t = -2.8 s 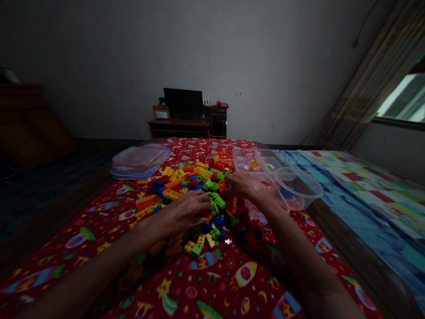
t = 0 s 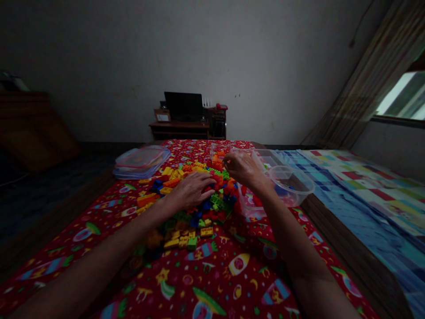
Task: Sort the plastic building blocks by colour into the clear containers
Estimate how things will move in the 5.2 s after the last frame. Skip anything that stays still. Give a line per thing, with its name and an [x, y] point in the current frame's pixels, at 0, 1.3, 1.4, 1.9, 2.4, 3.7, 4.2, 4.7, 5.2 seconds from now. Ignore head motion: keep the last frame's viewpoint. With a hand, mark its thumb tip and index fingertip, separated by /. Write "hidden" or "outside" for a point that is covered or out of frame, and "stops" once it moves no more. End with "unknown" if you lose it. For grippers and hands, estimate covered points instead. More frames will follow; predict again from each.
left hand: [214, 192]/[217, 185] [197, 179]/[200, 168] [198, 180]/[202, 169] [198, 183]/[203, 177] [200, 192]/[204, 182] [188, 186]/[196, 176] [190, 186]/[194, 185] [190, 185]/[192, 183] [193, 181]/[194, 173]
right hand: [230, 166]/[226, 170] [225, 172]/[216, 166] [217, 177]/[210, 172] [211, 178]/[208, 172] [214, 180]/[213, 182] [246, 171]/[246, 173] [221, 191]/[219, 190] unknown

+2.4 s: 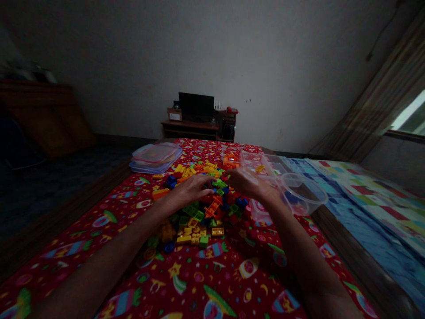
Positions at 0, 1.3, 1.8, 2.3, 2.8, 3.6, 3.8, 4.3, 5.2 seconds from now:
left hand: [212, 191]/[216, 182] [201, 184]/[208, 176] [203, 185]/[207, 184] [203, 184]/[205, 182] [207, 180]/[208, 172] [198, 186]/[203, 184] [197, 183]/[202, 181] [212, 184]/[213, 175] [201, 194]/[207, 187]
right hand: [228, 181]/[226, 182] [259, 175]/[258, 177] [233, 193]/[230, 191] unknown

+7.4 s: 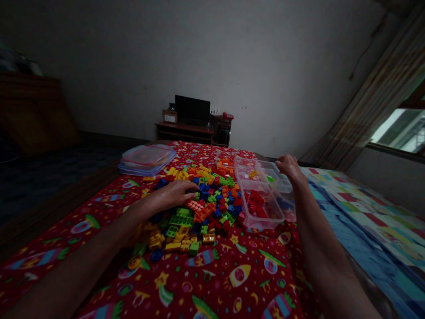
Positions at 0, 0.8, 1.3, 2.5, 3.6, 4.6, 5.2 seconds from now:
bunch of orange building blocks: [201, 210] [201, 210] [201, 210] [201, 210] [205, 182] [225, 161] hidden
left hand: [195, 195]/[199, 192] [179, 195]/[185, 193] [199, 179]/[198, 173] [191, 203]/[196, 201] [201, 187]/[201, 171] [194, 175]/[197, 171] [184, 175]/[187, 173]
right hand: [278, 162]/[275, 164] [210, 202]/[205, 198] [204, 196]/[203, 192] [219, 200]/[213, 194] [208, 188]/[207, 185] [233, 156]/[233, 153] [209, 204]/[204, 208]

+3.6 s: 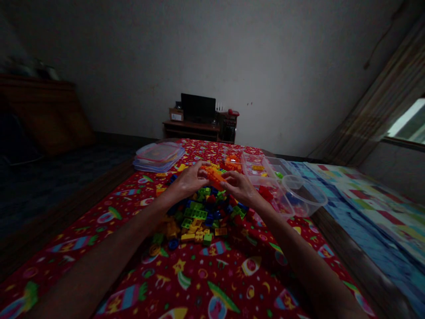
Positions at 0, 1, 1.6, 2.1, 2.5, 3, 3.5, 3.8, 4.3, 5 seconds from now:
bunch of orange building blocks: [214, 177] [234, 157] hidden hidden hidden hidden hidden hidden hidden hidden
left hand: [212, 182]/[211, 166] [205, 171]/[208, 166] [197, 170]/[199, 168] [180, 248]/[174, 204] [209, 220]/[209, 190] [220, 179]/[222, 164] [167, 177]/[172, 176] [192, 172]/[197, 171] [207, 170]/[210, 170] [199, 192]/[206, 186]
right hand: [219, 183]/[217, 180] [241, 152]/[241, 149] [220, 198]/[216, 202] [217, 202]/[211, 203] [225, 197]/[216, 190] [226, 188]/[220, 176] [231, 189]/[224, 173] [232, 193]/[224, 176] [227, 184]/[218, 179] [223, 190]/[217, 190]

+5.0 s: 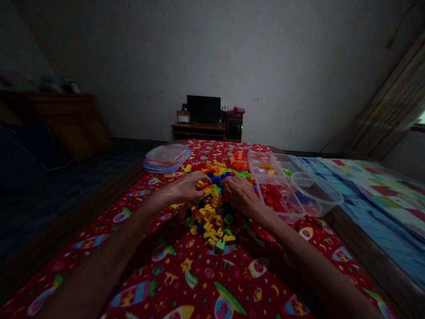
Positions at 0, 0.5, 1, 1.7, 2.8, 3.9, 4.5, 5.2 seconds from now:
yellow building block: hidden hidden [266, 156] [265, 168] [265, 168] hidden hidden hidden
long yellow building block: hidden hidden hidden hidden hidden [251, 166] [258, 167] [265, 168]
left hand: [204, 192]/[211, 186] [219, 185]/[216, 165] [217, 190]/[218, 185] [203, 182]/[202, 180] [216, 177]/[215, 192] [192, 155]/[196, 151] [191, 191]/[194, 188] [199, 216]/[201, 213]
right hand: [228, 189]/[222, 189] [222, 197]/[213, 190] [262, 157]/[263, 153] [233, 201]/[230, 201] [227, 188]/[220, 181] [245, 168]/[244, 164] [237, 169]/[233, 170] [206, 221]/[199, 219]

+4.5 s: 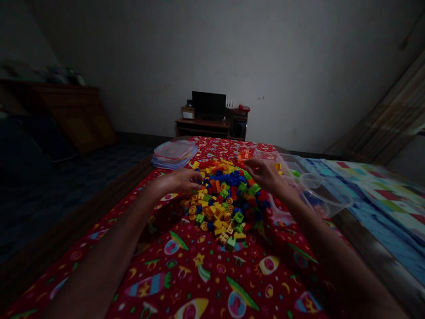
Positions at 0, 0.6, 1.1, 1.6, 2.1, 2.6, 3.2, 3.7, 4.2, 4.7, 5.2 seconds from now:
left hand: [201, 188]/[203, 184] [209, 212]/[210, 210] [211, 204]/[213, 203] [220, 198]/[220, 192] [222, 196]/[221, 187] [227, 199]/[228, 191] [220, 209]/[221, 207] [226, 197]/[223, 190] [219, 190]/[221, 187] [246, 262]/[260, 252] [231, 219]/[239, 210]
right hand: [248, 168]/[243, 168] [217, 218]/[210, 216] [225, 220]/[213, 212] [227, 200]/[222, 191] [230, 196]/[223, 187] [229, 202]/[220, 192] [243, 189]/[240, 188] [227, 209]/[224, 203] [264, 161]/[265, 160] [260, 179]/[253, 182] [257, 188]/[250, 186]

